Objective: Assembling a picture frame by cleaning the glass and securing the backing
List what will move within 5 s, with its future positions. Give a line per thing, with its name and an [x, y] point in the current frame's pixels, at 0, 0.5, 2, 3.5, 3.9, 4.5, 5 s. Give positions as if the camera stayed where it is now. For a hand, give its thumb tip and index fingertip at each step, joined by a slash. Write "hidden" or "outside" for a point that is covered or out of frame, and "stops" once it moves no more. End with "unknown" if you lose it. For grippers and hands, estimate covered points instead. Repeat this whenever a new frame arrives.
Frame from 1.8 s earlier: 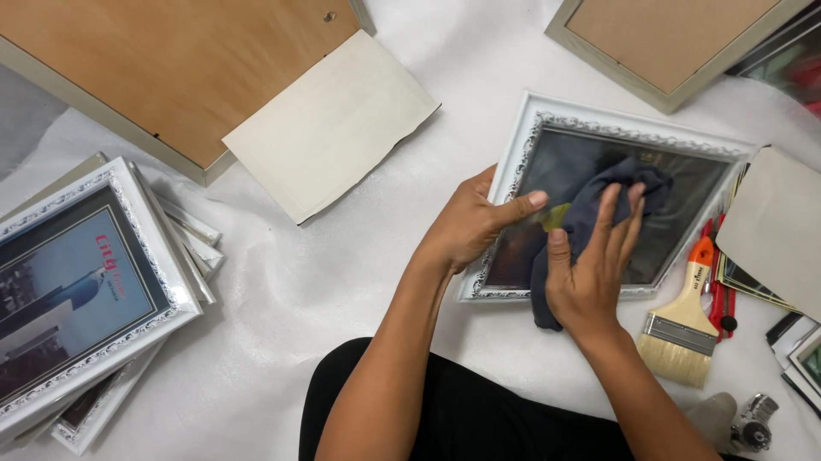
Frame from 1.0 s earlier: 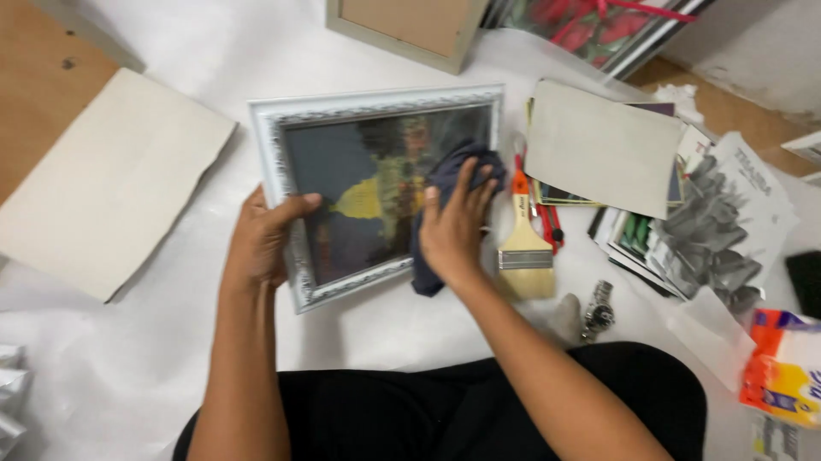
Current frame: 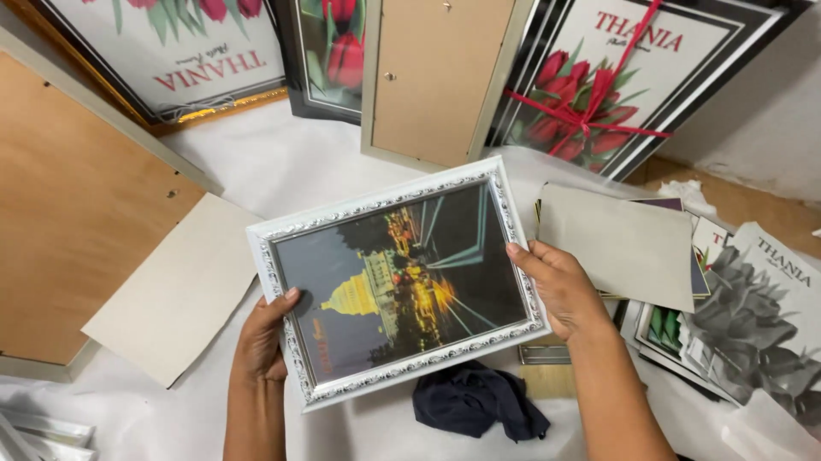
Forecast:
white ornate frame with night capitol picture: [398, 282] [368, 259] [384, 223] [381, 271] [370, 269] [370, 299] [402, 273]
left hand: [293, 297]/[293, 293] [223, 303]/[265, 270] [295, 286]/[311, 263] [255, 265]/[275, 287] [232, 279]/[254, 291] [191, 306]/[222, 261] [288, 286]/[296, 280]
right hand: [518, 252]/[510, 252] [492, 258]/[481, 257] [502, 258]/[493, 253] [529, 232]/[492, 220] [547, 244]/[507, 284] [509, 273]/[490, 258] [515, 271]/[516, 237]

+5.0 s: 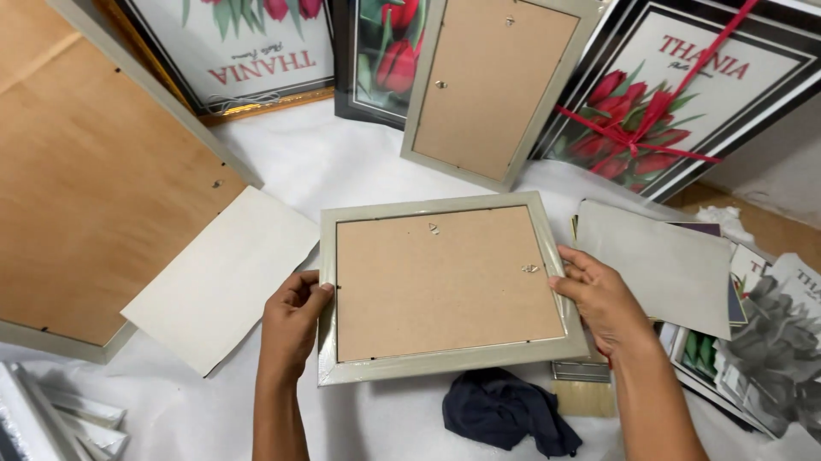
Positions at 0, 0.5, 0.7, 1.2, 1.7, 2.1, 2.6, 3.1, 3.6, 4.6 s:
white ornate frame with night capitol picture: [443, 282] [436, 302] [431, 304] [432, 311] [430, 313] [431, 307] stops
dark navy cloth: [507, 410] [507, 410] [507, 410] [507, 410] [507, 410] [483, 416] [420, 334] [481, 355] [507, 361] [532, 356]
left hand: [327, 288]/[333, 282] [356, 309]/[338, 304] [351, 311]/[333, 309] [345, 323]/[332, 320] [382, 307]/[353, 279] [463, 352]/[444, 342] [410, 333]/[414, 296] [452, 321]/[445, 304] [461, 334]/[446, 305] [368, 292]/[321, 289]
right hand: [554, 287]/[553, 252] [512, 295]/[530, 271] [508, 297]/[522, 279] [505, 298]/[529, 277] [484, 383]/[488, 339] [473, 375]/[465, 362] [473, 380]/[481, 352] [495, 345]/[475, 308] [515, 349]/[503, 343] [513, 335]/[507, 324]

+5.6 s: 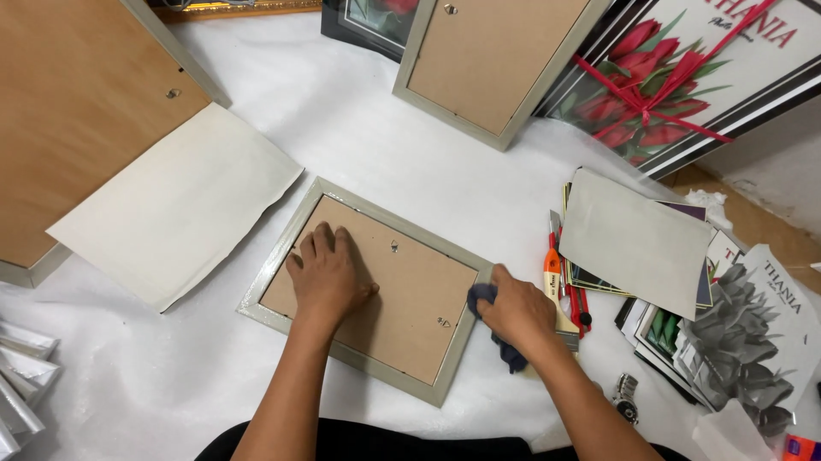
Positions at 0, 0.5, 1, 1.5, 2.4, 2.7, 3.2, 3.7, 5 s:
white ornate frame with night capitol picture: [375, 287] [370, 285] [375, 292] [417, 287] [421, 292] stops
dark navy cloth: [495, 323] [445, 404] [481, 357] [522, 312] [408, 300] [352, 270] [331, 351] [346, 274] [708, 330]
left hand: [370, 291]/[339, 231] [372, 283]/[336, 230] [323, 252]/[287, 242] [346, 277]/[306, 274] [385, 290]/[382, 264] [313, 270]/[324, 241] [293, 323]/[291, 310] [309, 270]/[294, 248] [331, 242]/[300, 238]
right hand: [483, 304]/[494, 293] [441, 384]/[455, 368] [465, 330]/[482, 334] [498, 271]/[506, 279] [461, 306]/[465, 284] [448, 338]/[455, 303] [456, 338]/[459, 302] [456, 340]/[459, 305] [530, 278]/[548, 239]

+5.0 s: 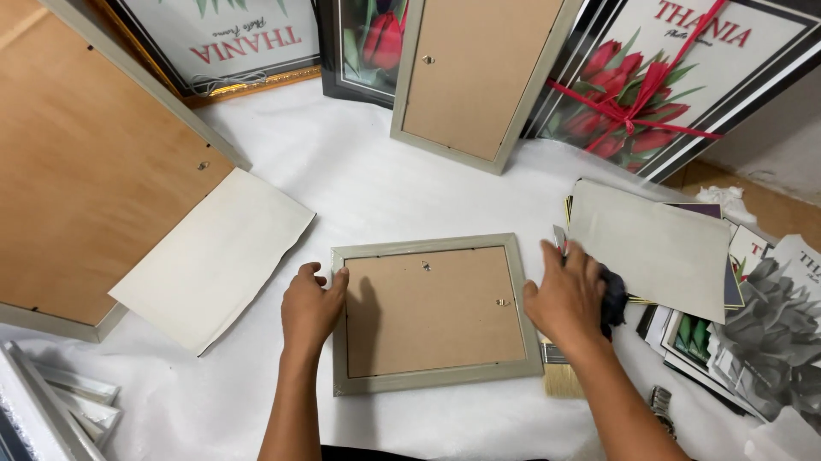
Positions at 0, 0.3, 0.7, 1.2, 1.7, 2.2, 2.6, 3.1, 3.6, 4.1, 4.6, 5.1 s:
white ornate frame with night capitol picture: [434, 311] [433, 310] [430, 300] [435, 293] [446, 331] [457, 351] [511, 279] [484, 114] [465, 84] [472, 69] [470, 59] [467, 55]
dark navy cloth: [609, 295] [570, 301] stops
left hand: [340, 273]/[315, 273] [356, 295]/[327, 305] [361, 283]/[328, 292] [358, 273]/[339, 281] [378, 280]/[362, 287] [395, 287]/[393, 294] [355, 247]/[356, 257] [381, 254]/[372, 259] [393, 253]/[380, 259] [403, 261]/[385, 265] [408, 268]/[384, 268] [391, 274]/[374, 267]
right hand: [531, 285]/[546, 246] [510, 300]/[530, 284] [508, 284]/[521, 275] [546, 285]/[526, 252] [552, 341]/[531, 313] [531, 361]/[539, 350] [580, 278]/[625, 266] [514, 75]/[552, 87] [471, 28]/[501, 34] [507, 6]/outside [508, 7]/outside [576, 249]/[584, 231]

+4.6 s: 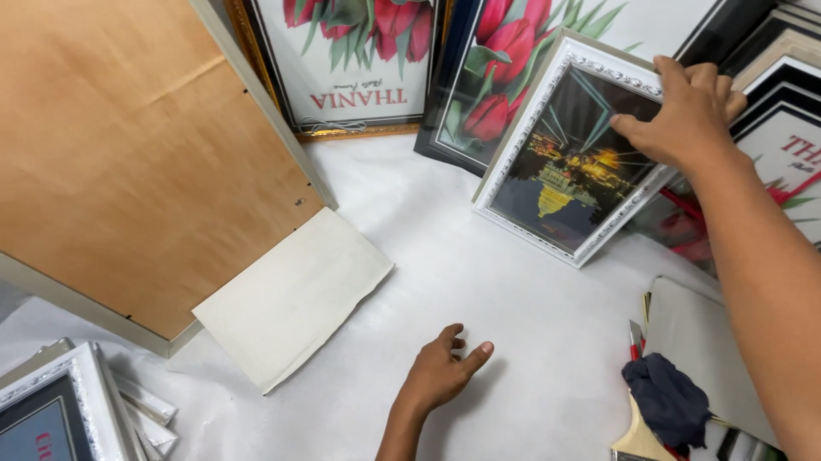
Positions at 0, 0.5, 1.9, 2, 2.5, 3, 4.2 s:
plain grey paper sheet: [699, 348] [699, 348] [511, 312] [495, 311] [392, 253] [312, 283] [303, 285]
left hand: [494, 344]/[458, 333] [474, 345]/[450, 331] [476, 360]/[471, 345] [459, 352]/[450, 324] [344, 305]/[331, 301] [251, 314]/[237, 321] [377, 320]/[330, 301]
right hand: [621, 118]/[663, 59] [677, 362]/[684, 344] [484, 412]/[477, 392] [489, 405]/[491, 361] [506, 429]/[504, 385] stops

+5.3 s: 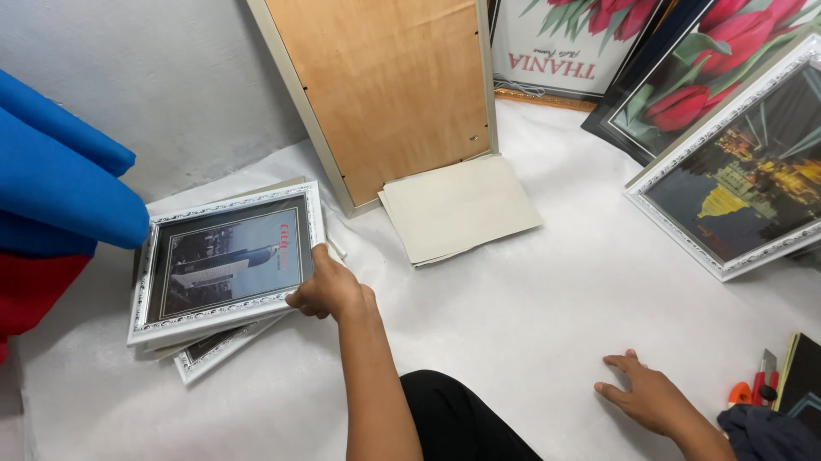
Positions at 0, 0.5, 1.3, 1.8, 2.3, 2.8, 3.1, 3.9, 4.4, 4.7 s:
white ornate frame with City skyscraper picture: [228, 265] [236, 262] [225, 251] [213, 249] [491, 139] [646, 332] [640, 312] [605, 325] [594, 336] [577, 338]
left hand: [320, 250]/[295, 281] [317, 268]/[314, 285] [300, 248]/[289, 257] [313, 250]/[278, 255] [517, 268]/[483, 204] [540, 334]/[565, 294] [495, 241]/[558, 253] [533, 254]/[535, 258] [556, 257]/[520, 269] [548, 252]/[519, 271]
right hand: [598, 387]/[607, 365] [602, 389]/[609, 365] [602, 387]/[610, 362] [601, 387]/[607, 362] [799, 333]/[752, 319] outside/[784, 338] [787, 367]/[778, 356] [758, 355]/[734, 354] [704, 370]/[699, 378] [684, 380]/[682, 385]

